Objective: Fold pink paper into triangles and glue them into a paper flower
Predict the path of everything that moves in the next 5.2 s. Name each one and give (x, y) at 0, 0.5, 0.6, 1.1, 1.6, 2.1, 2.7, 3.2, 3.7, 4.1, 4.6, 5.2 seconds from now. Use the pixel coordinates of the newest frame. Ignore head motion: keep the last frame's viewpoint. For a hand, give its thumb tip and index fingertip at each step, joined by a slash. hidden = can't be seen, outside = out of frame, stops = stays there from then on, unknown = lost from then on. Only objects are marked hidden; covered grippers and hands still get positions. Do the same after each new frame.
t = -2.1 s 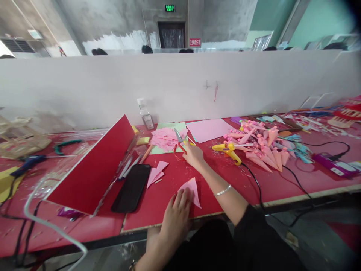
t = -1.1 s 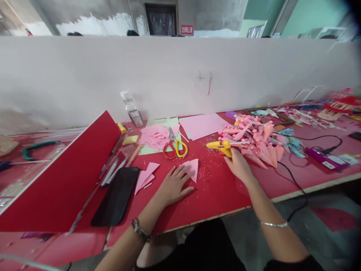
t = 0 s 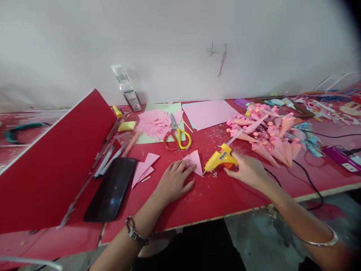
folded pink paper triangle: (194, 162) (195, 162) (194, 162) (194, 161) (194, 162) (194, 162) (194, 163) (194, 162) (191, 164) (190, 160) (184, 146) (184, 152)
yellow hot glue gun: (222, 157) (221, 157) (220, 157) (220, 155) (220, 152) (218, 148) (216, 143) (217, 139) (221, 134) stops
left hand: (193, 181)/(196, 167) (194, 181)/(196, 167) (194, 181)/(195, 166) (194, 181)/(194, 165) (194, 181)/(193, 165) (194, 182)/(193, 164) (193, 181)/(194, 164) (193, 181)/(193, 164) (187, 165)/(182, 153) (186, 163)/(182, 158) (180, 145)/(176, 147) (181, 149)/(178, 151)
right hand: (227, 167)/(229, 157) (230, 165)/(229, 158) (230, 165)/(229, 159) (231, 163)/(230, 158) (231, 160)/(229, 155) (228, 156)/(226, 150) (224, 151)/(224, 146) (222, 148)/(224, 142) (225, 145)/(224, 137) (233, 149)/(234, 144) (207, 154)/(204, 158) (189, 148)/(182, 149)

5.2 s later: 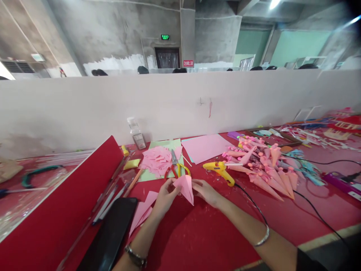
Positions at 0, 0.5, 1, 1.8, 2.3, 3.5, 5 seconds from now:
left hand: (182, 185)/(180, 187) (185, 189)/(182, 185) (188, 190)/(186, 186) (192, 194)/(189, 187) (186, 188)/(184, 192) (180, 183)/(182, 188) (178, 185)/(176, 189)
right hand: (190, 183)/(184, 185) (189, 188)/(185, 187) (187, 191)/(187, 191) (192, 189)/(190, 185) (190, 188)/(189, 187) (189, 189)/(189, 189) (187, 195)/(189, 196)

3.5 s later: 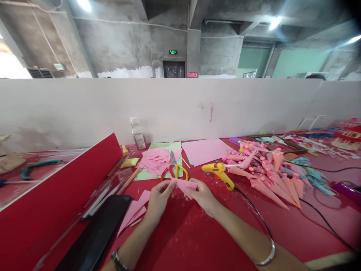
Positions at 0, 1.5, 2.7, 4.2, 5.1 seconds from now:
folded pink paper triangle: (186, 186) (184, 191) (186, 191) (182, 190) (179, 182)
left hand: (175, 182)/(177, 188) (173, 183)/(170, 188) (180, 186)/(179, 191) (181, 187)/(178, 196) (181, 188)/(179, 193)
right hand: (184, 188)/(185, 189) (181, 194)/(183, 195) (189, 180)/(177, 197) (191, 183)/(183, 182) (183, 193)/(180, 196)

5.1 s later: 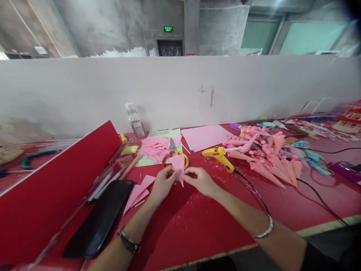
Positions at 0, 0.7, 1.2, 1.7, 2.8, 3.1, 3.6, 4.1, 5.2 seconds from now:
folded pink paper triangle: (179, 166) (175, 164) (169, 161) (167, 165) (174, 172) (180, 177) (181, 185) stops
left hand: (181, 172)/(179, 177) (178, 169)/(176, 175) (175, 166)/(174, 171) (163, 163)/(166, 162) (175, 169)/(174, 170) (182, 176)/(184, 169) (187, 179)/(189, 187) (186, 178)/(188, 188) (184, 176)/(186, 185)
right hand: (183, 176)/(180, 179) (183, 177)/(182, 182) (184, 173)/(181, 179) (186, 172)/(184, 179) (185, 171)/(184, 171) (188, 167)/(188, 166) (184, 174)/(183, 170) (188, 166)/(184, 170) (188, 165)/(187, 175)

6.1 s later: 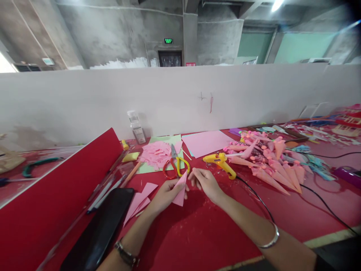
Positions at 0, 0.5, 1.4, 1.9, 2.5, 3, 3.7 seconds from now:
right hand: (193, 168)/(189, 180) (188, 175)/(184, 177) (189, 172)/(188, 181) (187, 179)/(185, 183) (191, 172)/(191, 179) (186, 180)/(187, 183) (194, 168)/(194, 177)

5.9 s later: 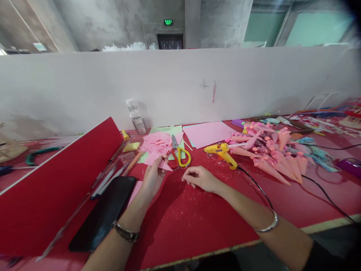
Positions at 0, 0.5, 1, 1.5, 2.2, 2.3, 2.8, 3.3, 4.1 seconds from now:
scissors with red and yellow handles: (177, 151) (177, 151) (175, 150) (175, 144) (208, 176) (209, 179) (212, 189) (215, 186) (216, 189)
left hand: (165, 157)/(167, 159) (167, 158)/(170, 166) (160, 156)/(166, 160) (163, 158)/(167, 160) (167, 161)/(168, 171) (164, 161)/(166, 171) (160, 162)/(160, 173) (162, 160)/(165, 169) (171, 165)/(165, 182)
right hand: (185, 177)/(184, 182) (184, 177)/(181, 176) (173, 161)/(177, 154) (175, 150)/(179, 150) (208, 186)/(212, 180) (210, 190)/(211, 181) (207, 206)/(215, 191) (216, 205)/(223, 192) (215, 205)/(226, 194)

